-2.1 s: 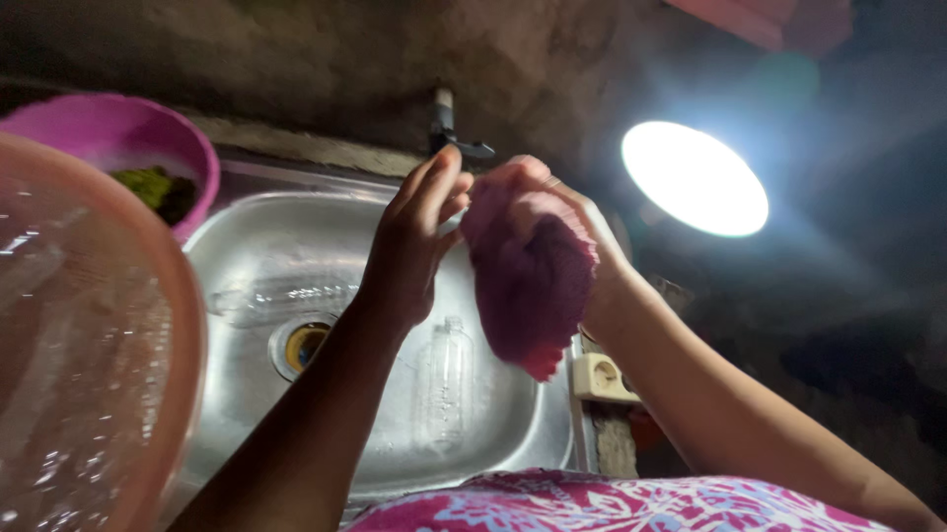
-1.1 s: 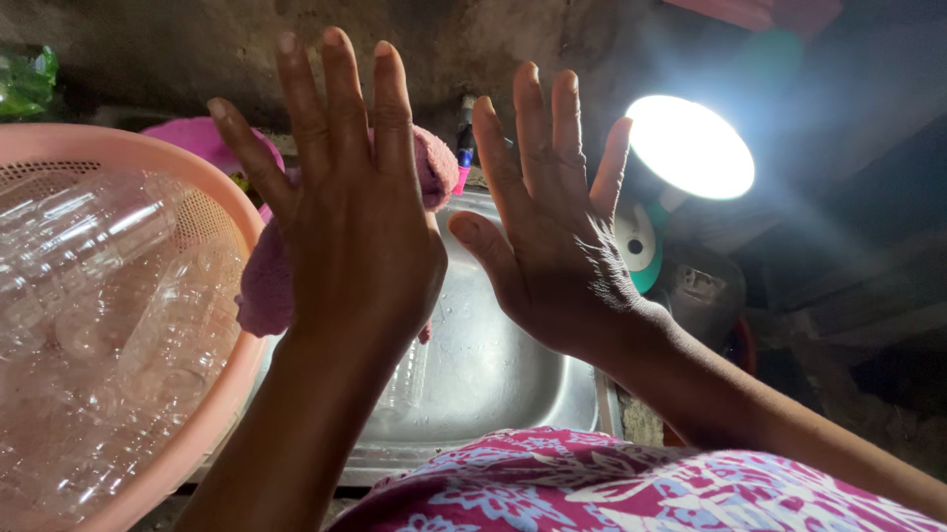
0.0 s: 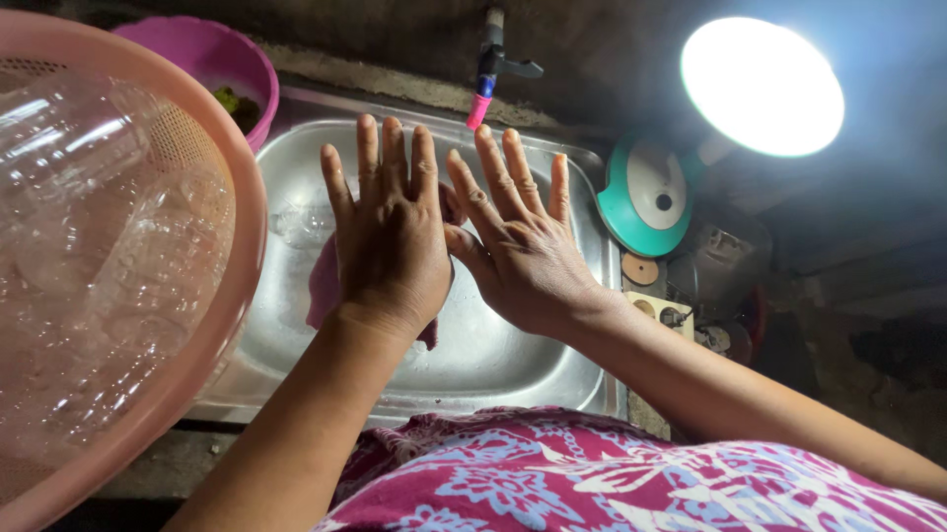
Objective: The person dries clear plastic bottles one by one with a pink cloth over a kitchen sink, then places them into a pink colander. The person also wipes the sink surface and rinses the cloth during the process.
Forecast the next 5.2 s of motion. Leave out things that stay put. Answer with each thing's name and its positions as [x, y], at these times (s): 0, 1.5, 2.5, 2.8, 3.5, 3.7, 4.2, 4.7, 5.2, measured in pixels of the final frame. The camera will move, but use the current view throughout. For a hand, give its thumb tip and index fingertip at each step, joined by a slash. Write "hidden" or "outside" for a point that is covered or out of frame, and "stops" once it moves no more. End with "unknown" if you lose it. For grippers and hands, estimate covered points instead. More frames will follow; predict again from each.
pink and purple cloth: [377, 273] [425, 284] [481, 298] [487, 294] [446, 192] [420, 184] [422, 120] [365, 128] [305, 96]
clear plastic bottle: [408, 297] [408, 297] [421, 250] [424, 252] [440, 137] [457, 175] [456, 329] hidden hidden
left hand: [445, 218]/[412, 125] [425, 241]/[401, 211] [453, 298]/[402, 258] [447, 293]/[396, 258] [400, 143]/[397, 138] [415, 124]/[434, 110] [426, 169]/[407, 69] [333, 142]/[322, 131] [183, 135]/[382, 192]
right hand: [452, 236]/[456, 157] [430, 239]/[439, 199] [476, 269]/[473, 274] [486, 262]/[483, 266] [452, 193]/[437, 133] [424, 230]/[396, 156] [395, 104]/outside [292, 6]/[270, 32] outside/[213, 29]

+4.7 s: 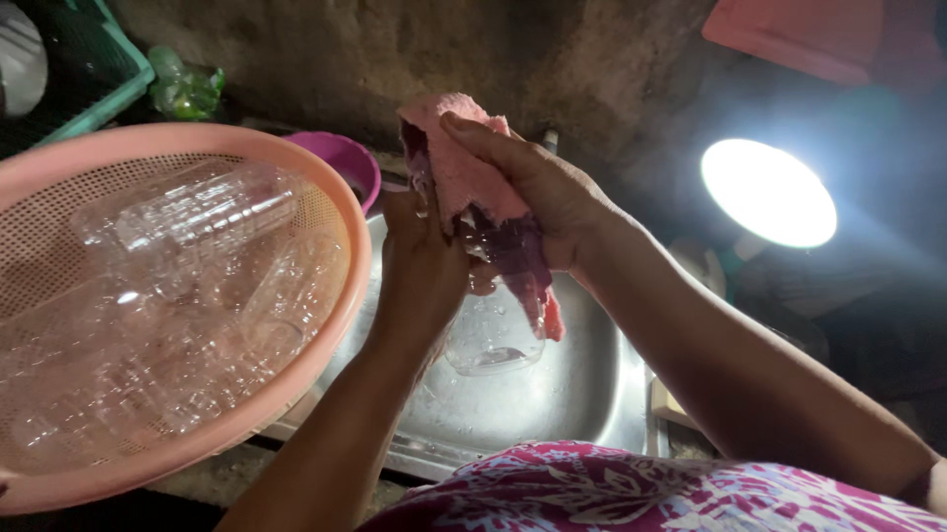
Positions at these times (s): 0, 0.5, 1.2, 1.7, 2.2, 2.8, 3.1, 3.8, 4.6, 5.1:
pink and purple cloth: [481, 192] [448, 172] [431, 169] [415, 182] [410, 204] [313, 309] [276, 248] [339, 135] [355, 134] [314, 252]
clear plastic bottle: [481, 273] [448, 320] [442, 368] [413, 357] [421, 344] [301, 296] [361, 323] [373, 502] [354, 357] [202, 271]
left hand: [457, 201]/[445, 198] [392, 182]/[483, 235] [476, 301]/[447, 256] [471, 311]/[356, 243] [386, 222]/[354, 229] [299, 173]/[347, 160] [265, 215]/[306, 177] [299, 275]/[415, 225] [399, 228]/[292, 204] [166, 164]/[274, 173]
right hand: [461, 123]/[433, 138] [440, 116]/[405, 135] [426, 107]/[388, 123] [389, 137]/[385, 142] [412, 140]/[365, 172] [302, 306]/[292, 191] [238, 241]/[251, 84] [309, 39]/[244, 80] [370, 59]/[294, 114] [292, 286]/[311, 158]

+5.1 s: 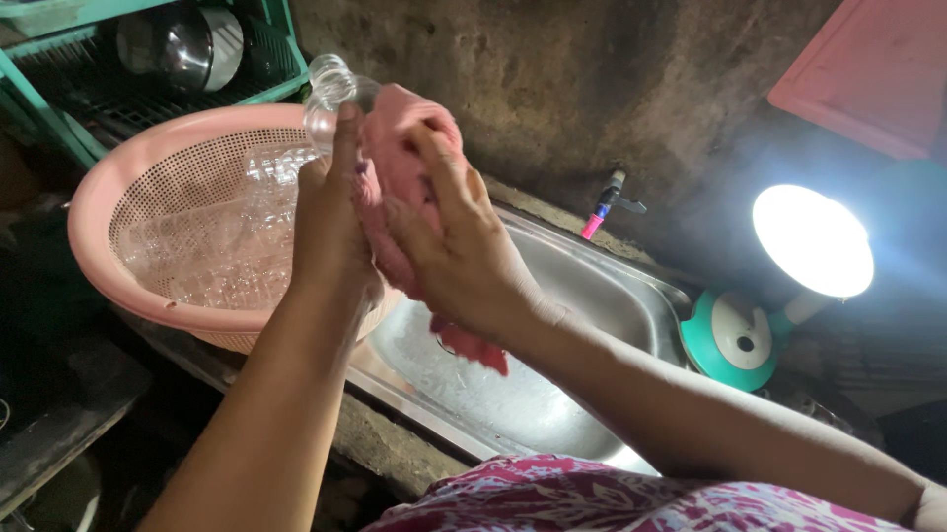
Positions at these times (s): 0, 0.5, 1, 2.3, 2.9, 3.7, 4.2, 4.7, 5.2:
pink and purple cloth: [411, 192] [395, 135] [458, 112] [476, 189] [404, 208] [432, 217] [465, 207] [494, 149] [490, 184]
clear plastic bottle: [355, 155] [413, 194] [476, 230] [425, 171] hidden hidden [411, 153] [478, 194] [465, 273]
left hand: [340, 109]/[396, 140] [390, 129]/[427, 153] [412, 160]/[492, 192] [421, 130]/[430, 172] [429, 124]/[456, 145] [428, 114]/[457, 143] [426, 142]/[371, 137] [466, 158]/[446, 133] [523, 258]/[455, 190]
right hand: [392, 208]/[426, 129] [385, 116]/[428, 36] [449, 40]/[424, 81] [464, 129]/[457, 102] [398, 268]/[400, 158] [435, 237]/[429, 161] [443, 196]/[476, 124] [489, 39]/[438, 72] [482, 92]/[452, 126]

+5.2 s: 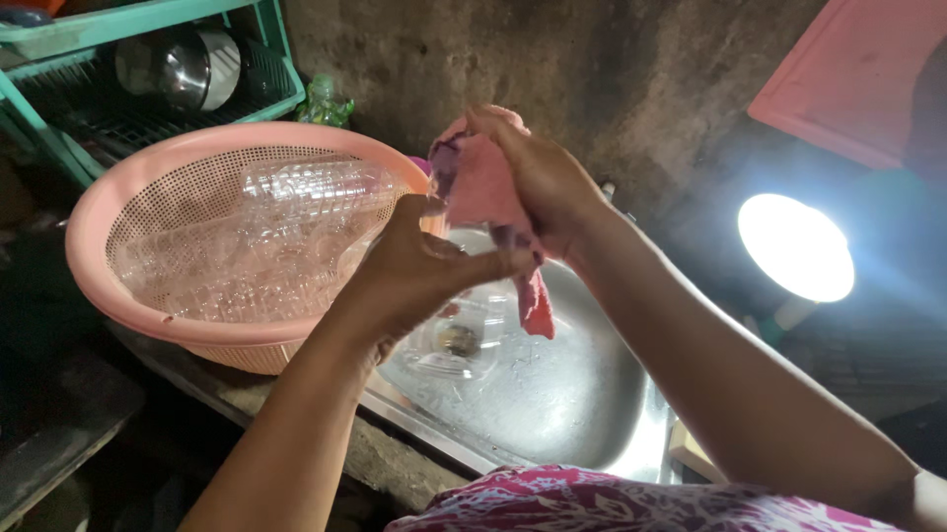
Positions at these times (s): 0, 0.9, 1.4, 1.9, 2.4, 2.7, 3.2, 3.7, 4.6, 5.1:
pink and purple cloth: [488, 192] [550, 211] [551, 220] [538, 222] [536, 256] [540, 267] [537, 274] [540, 282] [549, 262] [514, 159]
clear plastic bottle: [462, 281] [338, 204] [298, 224] [312, 252] stops
clear plastic bottle: hidden [467, 304] [467, 304] [467, 304] [467, 304] [467, 304] [467, 304] [467, 304] [504, 290] [517, 256]
left hand: [521, 260]/[454, 198] [385, 234]/[319, 162] [317, 238]/[266, 151] [400, 185]/[369, 142] [490, 257]/[484, 232] [487, 271]/[475, 253] [489, 315]/[474, 280] [483, 332]/[468, 301] [532, 299]/[487, 304] [513, 146]/[513, 165]
right hand: [482, 105]/[452, 137] [557, 140]/[549, 155] [552, 166]/[539, 163] [545, 178]/[524, 182] [544, 225]/[532, 217] [549, 235]/[546, 234] [542, 246]/[538, 248] [542, 259]/[533, 260] [556, 231]/[549, 237] [512, 198]/[507, 166]

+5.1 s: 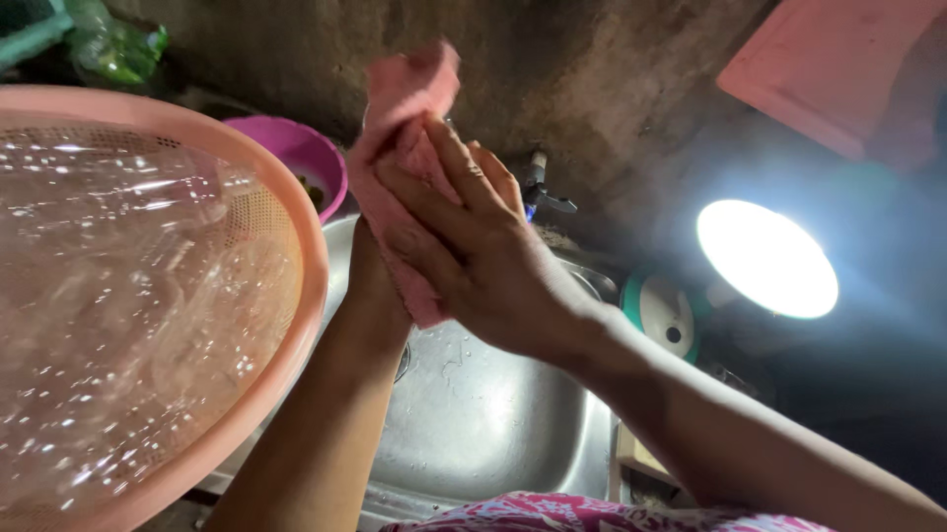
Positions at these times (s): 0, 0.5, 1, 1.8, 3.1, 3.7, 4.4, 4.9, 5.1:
pink and purple cloth: [402, 170] [457, 193] [541, 138] [523, 209] [544, 198] [489, 289] [449, 326] [492, 276] [509, 289]
clear plastic bottle: [424, 279] [461, 248] [540, 289] [502, 246] [545, 293] [427, 155] [333, 79] [343, 109] [336, 118]
left hand: [398, 136]/[402, 148] [479, 191]/[435, 116] [475, 153]/[584, 229] [449, 140]/[501, 174] [503, 104]/[574, 138] [378, 30]/[390, 52] outside/[302, 35] [282, 14]/[211, 48] [277, 12]/[222, 46]
right hand: [408, 239]/[392, 180] [451, 89]/[461, 50] [608, 34]/[501, 57] [537, 135]/[506, 126] [604, 58]/[508, 93] [446, 236]/[462, 183] [482, 178]/[402, 242] [523, 149]/[475, 225] [544, 150]/[487, 213]

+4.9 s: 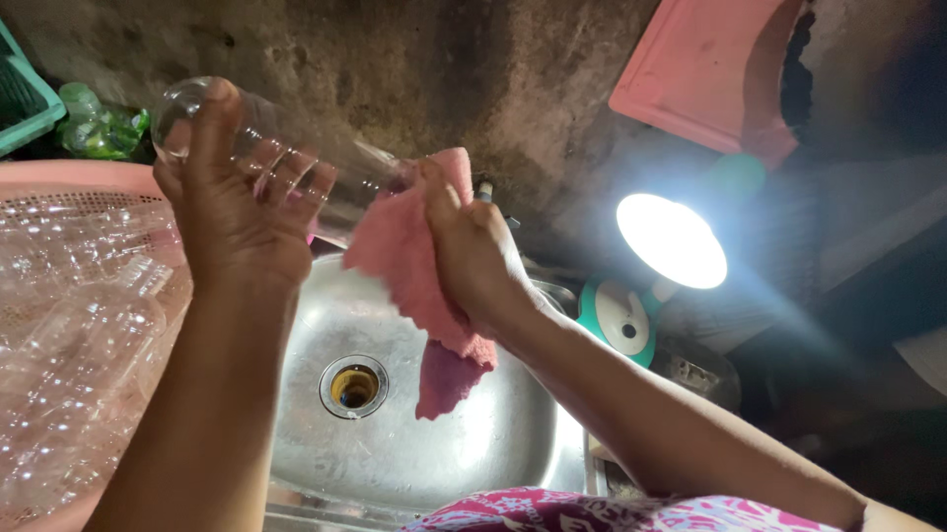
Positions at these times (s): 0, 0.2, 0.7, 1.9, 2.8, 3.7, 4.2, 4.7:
pink and purple cloth: [422, 273] [438, 283] [421, 245] [464, 197] [487, 176] [474, 172] [480, 205] [404, 282]
clear plastic bottle: [289, 155] [283, 162] [238, 154] [370, 222] [456, 277] [448, 290] [427, 258] [342, 196]
left hand: [234, 92]/[186, 122] [230, 91]/[194, 119] [157, 95]/[119, 167] [377, 237]/[358, 201] [427, 233]/[441, 226] [439, 308]/[482, 240] [476, 226]/[410, 192] [304, 141]/[364, 184]
right hand: [428, 170]/[405, 236] [448, 171]/[413, 224] [372, 225]/[391, 226] [460, 103]/[466, 110] [437, 85]/[389, 107] [509, 156]/[416, 116] [488, 75]/[441, 125] [351, 256]/[366, 241]

